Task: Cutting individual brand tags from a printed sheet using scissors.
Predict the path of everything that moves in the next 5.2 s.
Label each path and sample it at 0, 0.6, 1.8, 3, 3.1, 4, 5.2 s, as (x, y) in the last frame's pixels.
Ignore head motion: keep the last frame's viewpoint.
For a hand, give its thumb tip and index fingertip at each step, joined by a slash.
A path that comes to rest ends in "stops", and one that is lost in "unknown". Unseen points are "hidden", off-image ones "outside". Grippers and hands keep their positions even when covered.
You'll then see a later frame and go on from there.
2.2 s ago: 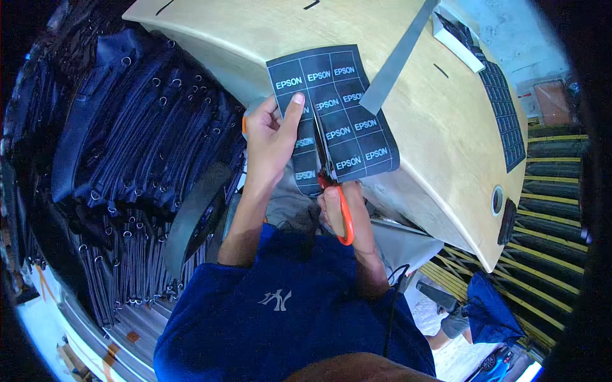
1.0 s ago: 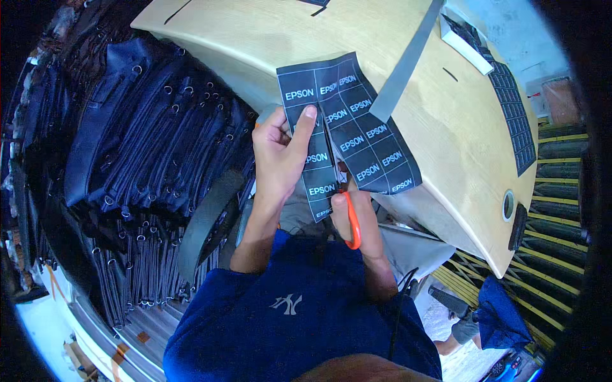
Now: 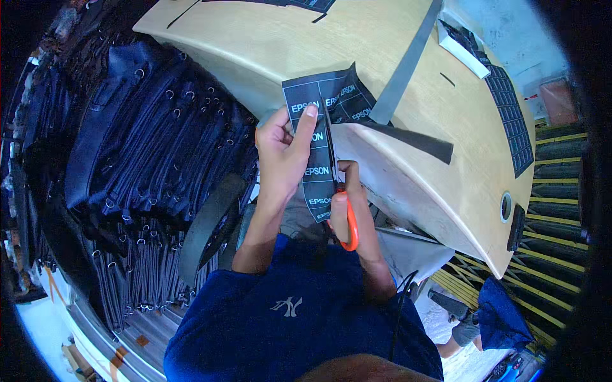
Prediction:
orange-handled scissors: (338, 183) (338, 180) (338, 154) (444, 159) (454, 166) (469, 204) (442, 271)
black EPSON tag sheet: (365, 117) (379, 109) (368, 108) (379, 91) (371, 86) (446, 66) (446, 66)
black EPSON tag strip: (315, 156) (315, 151) (315, 150) (358, 57) (368, 50) (426, 41) (438, 231)
left hand: (312, 108)/(319, 114) (310, 97)/(316, 103) (318, 104)/(325, 107) (357, 68)/(356, 50) (360, 56)/(358, 42) (437, 37)/(433, 41) (454, 237)/(441, 234)
right hand: (325, 188)/(336, 172) (334, 192)/(338, 175) (348, 160)/(332, 136) (476, 161)/(422, 154) (483, 172)/(433, 161) (473, 212)/(466, 192) (450, 298)/(438, 247)

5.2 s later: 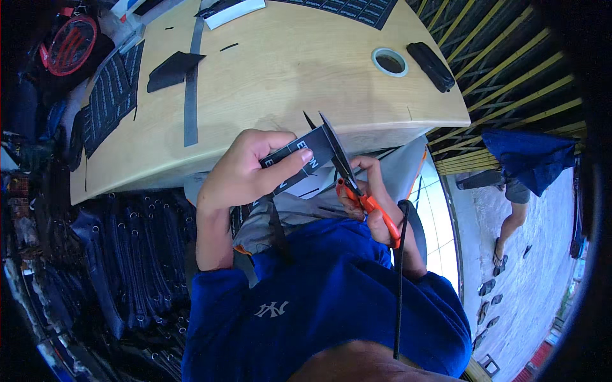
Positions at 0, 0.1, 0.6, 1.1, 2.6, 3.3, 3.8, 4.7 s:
orange-handled scissors: (356, 189) (356, 189) (353, 189) (362, 178) (373, 210) (365, 223) stops
black EPSON tag strip: (287, 170) (287, 170) (287, 169) (287, 171) (284, 200) (296, 223) (297, 221) (303, 208)
left hand: (308, 159)/(300, 167) (310, 158)/(300, 166) (310, 158)/(294, 170) (313, 163)/(309, 170) (294, 198)/(299, 145) (305, 220)/(328, 173) (305, 219)/(327, 171) (308, 213)/(326, 166)
right hand: (372, 212)/(347, 168) (372, 210)/(349, 168) (357, 206)/(349, 175) (365, 195)/(358, 171) (381, 241)/(373, 202) (361, 245)/(366, 215) (360, 239)/(365, 216) (352, 243)/(368, 213)

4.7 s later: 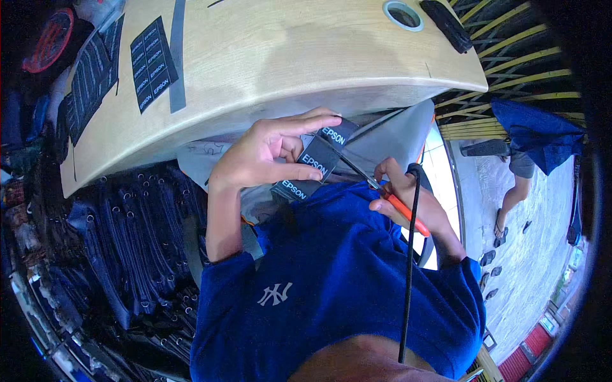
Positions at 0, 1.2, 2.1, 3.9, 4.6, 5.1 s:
orange-handled scissors: (377, 186) (376, 140) (346, 127) (372, 185) (374, 174) (386, 153)
black EPSON tag strip: (312, 172) (261, 78) (314, 129) (316, 173) (301, 68) (281, 47)
black EPSON tag: (337, 133) outside stops
black EPSON tag: hidden hidden hidden (331, 143) (302, 13) outside
left hand: (318, 177)/(337, 123) (269, 51)/(240, 11) (315, 157)/(308, 104) (299, 199)/(332, 138) (297, 73)/(305, 17) (287, 39)/outside
right hand: (367, 210)/(381, 177) (380, 191)/(378, 121) (331, 161)/(358, 91) (373, 210)/(373, 170) (373, 218)/(383, 163) (396, 193)/(381, 138)

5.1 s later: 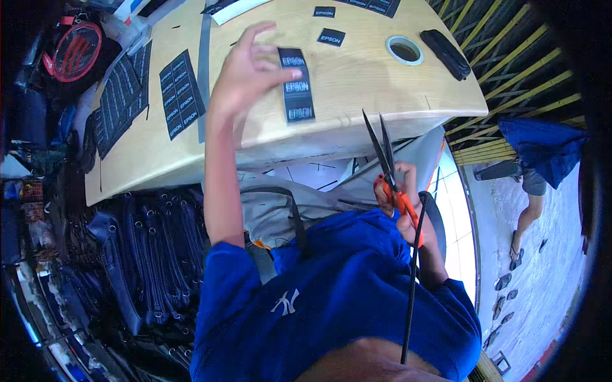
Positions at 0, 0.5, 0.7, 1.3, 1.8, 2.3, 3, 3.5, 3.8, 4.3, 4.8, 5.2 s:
orange-handled scissors: (391, 182) (370, 162) (371, 160) (376, 200) (375, 206) stops
black EPSON tag strip: (296, 86) (338, 180) (338, 172) (308, 178) (318, 193) (320, 196) (319, 195) (320, 195) (321, 195) (323, 195) (320, 199) (315, 202)
black EPSON tag: hidden hidden hidden (316, 150) (334, 169) (338, 171) (336, 170) (337, 168) (339, 168) (340, 168) (340, 169) (336, 164)
left hand: (301, 79)/(277, 31) (336, 191)/(331, 157) (337, 194)/(339, 155) (308, 196)/(314, 139) (317, 211)/(338, 159) (317, 214)/(338, 163) (319, 213)/(340, 159) (319, 212)/(339, 159) (321, 211)/(342, 158) (320, 212)/(342, 160) (321, 212)/(343, 160) (321, 209)/(340, 156)
right hand: (399, 219)/(388, 169) (345, 184)/(375, 139) (346, 177)/(377, 137) (382, 244)/(379, 175) (374, 239)/(379, 188) (374, 235)/(381, 190) (377, 230)/(377, 195) (390, 237)/(373, 196) (382, 250)/(375, 197) (397, 242)/(375, 196) (384, 235)/(378, 197) (374, 231)/(379, 199)

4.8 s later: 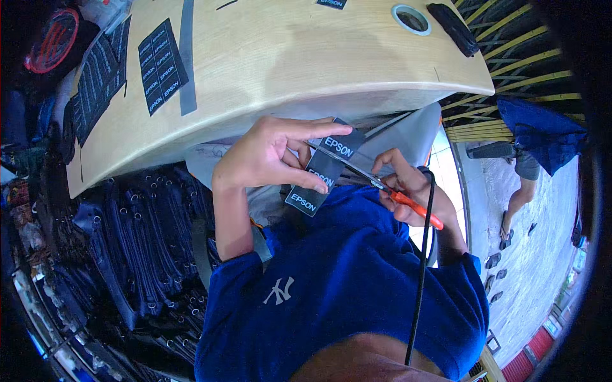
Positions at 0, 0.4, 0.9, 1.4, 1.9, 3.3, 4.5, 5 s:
orange-handled scissors: (379, 184) (378, 183) (387, 177) (390, 175) (388, 175) (383, 176) (373, 146) (380, 108)
black EPSON tag strip: (319, 174) (314, 178) (311, 160) (323, 159) (319, 156) (316, 175) (253, 46) (340, 126)
black EPSON tag: (342, 141) (338, 135) (351, 126) (346, 115) (342, 97) (353, 123) (241, 20) (241, 18)
left hand: (321, 189)/(346, 131) (321, 185)/(342, 126) (316, 165)/(343, 97) (330, 156)/(323, 89) (324, 152)/(324, 109) (324, 177)/(352, 110) (259, 38)/(223, 9) (345, 122)/(331, 71)
right hand: (392, 215)/(380, 172) (380, 210)/(381, 174) (396, 207)/(386, 171) (397, 201)/(389, 172) (396, 197)/(386, 172) (381, 208)/(386, 171) (371, 173)/(373, 136) (345, 124)/(374, 91)

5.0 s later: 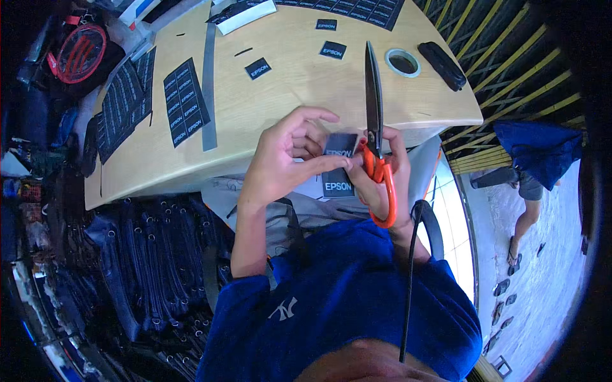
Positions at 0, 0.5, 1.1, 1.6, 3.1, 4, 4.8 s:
orange-handled scissors: (374, 149) (370, 157) (391, 203) (386, 216) (382, 212) stops
black EPSON tag strip: (339, 165) (333, 155) (317, 160) (338, 188) (298, 96) (290, 57) (287, 58)
black EPSON tag: hidden (335, 139) (320, 143) (345, 172) (296, 78) (303, 45) (301, 49)
left hand: (343, 163)/(331, 118) (333, 185)/(337, 139) (311, 196)/(323, 137) (317, 221)/(347, 167) (306, 114)/(305, 87) (307, 65)/(296, 40) (295, 72)/(307, 50)
right hand: (344, 164)/(368, 134) (346, 185)/(372, 134) (399, 249)/(391, 193) (406, 254)/(386, 209) (381, 242)/(391, 207) (389, 236)/(394, 206) (383, 235)/(388, 209)

